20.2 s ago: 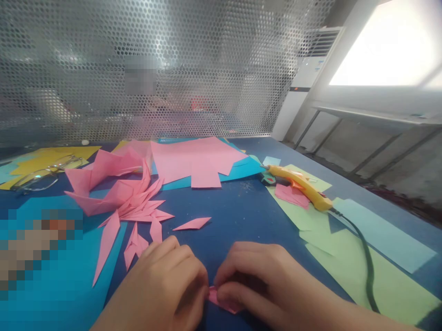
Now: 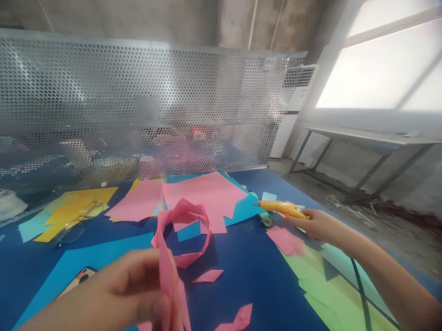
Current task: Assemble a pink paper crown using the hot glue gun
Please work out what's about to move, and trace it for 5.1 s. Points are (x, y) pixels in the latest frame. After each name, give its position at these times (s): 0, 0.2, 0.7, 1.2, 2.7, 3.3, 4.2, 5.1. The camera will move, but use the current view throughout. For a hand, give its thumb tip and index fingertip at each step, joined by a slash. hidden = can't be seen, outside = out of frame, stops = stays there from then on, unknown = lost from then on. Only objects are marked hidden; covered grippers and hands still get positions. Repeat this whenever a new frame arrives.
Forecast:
yellow hot glue gun: (285, 210) (290, 192) (258, 226) (255, 257) (249, 267) (252, 276) (249, 277) (256, 267)
long folded pink paper petal: (168, 280) (174, 256) (171, 232) (179, 237) (182, 239) (187, 246) (191, 255) (190, 258)
left hand: (175, 297)/(171, 304) (184, 265)/(184, 271) (181, 237)/(174, 244) (192, 242)/(184, 243) (194, 232)/(182, 245) (195, 245)/(189, 253) (198, 256)/(192, 263) (196, 254)/(189, 261)
right hand: (279, 217)/(296, 225) (282, 207)/(292, 211) (249, 235)/(256, 238) (247, 250)/(260, 256) (243, 250)/(248, 260) (244, 256)/(248, 265) (243, 260)/(246, 268) (242, 256)/(249, 261)

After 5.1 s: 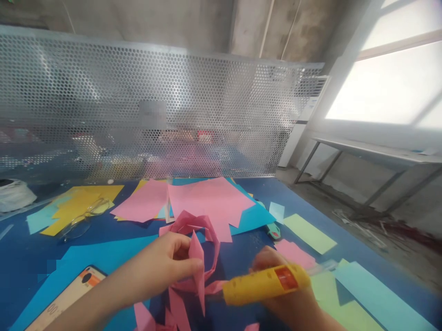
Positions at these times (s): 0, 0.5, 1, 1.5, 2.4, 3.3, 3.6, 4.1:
pink paper crown ring: (193, 248) (193, 248) (193, 248) (206, 250) (204, 251) (208, 251) (209, 251) (209, 254)
yellow hot glue gun: (266, 284) (255, 234) (267, 220) stops
long folded pink paper petal: (198, 268) (182, 234) (184, 227) (193, 248) (192, 271) (199, 256) stops
left hand: (205, 265)/(197, 271) (196, 232)/(186, 241) (191, 225)/(186, 233) (198, 249)/(194, 258) (192, 282)/(186, 286) (191, 269)/(197, 269) (195, 267)/(199, 268) (197, 272)/(196, 272)
right hand: (252, 271)/(259, 277) (261, 246)/(262, 233) (262, 233)/(266, 235) (263, 233)/(269, 233) stops

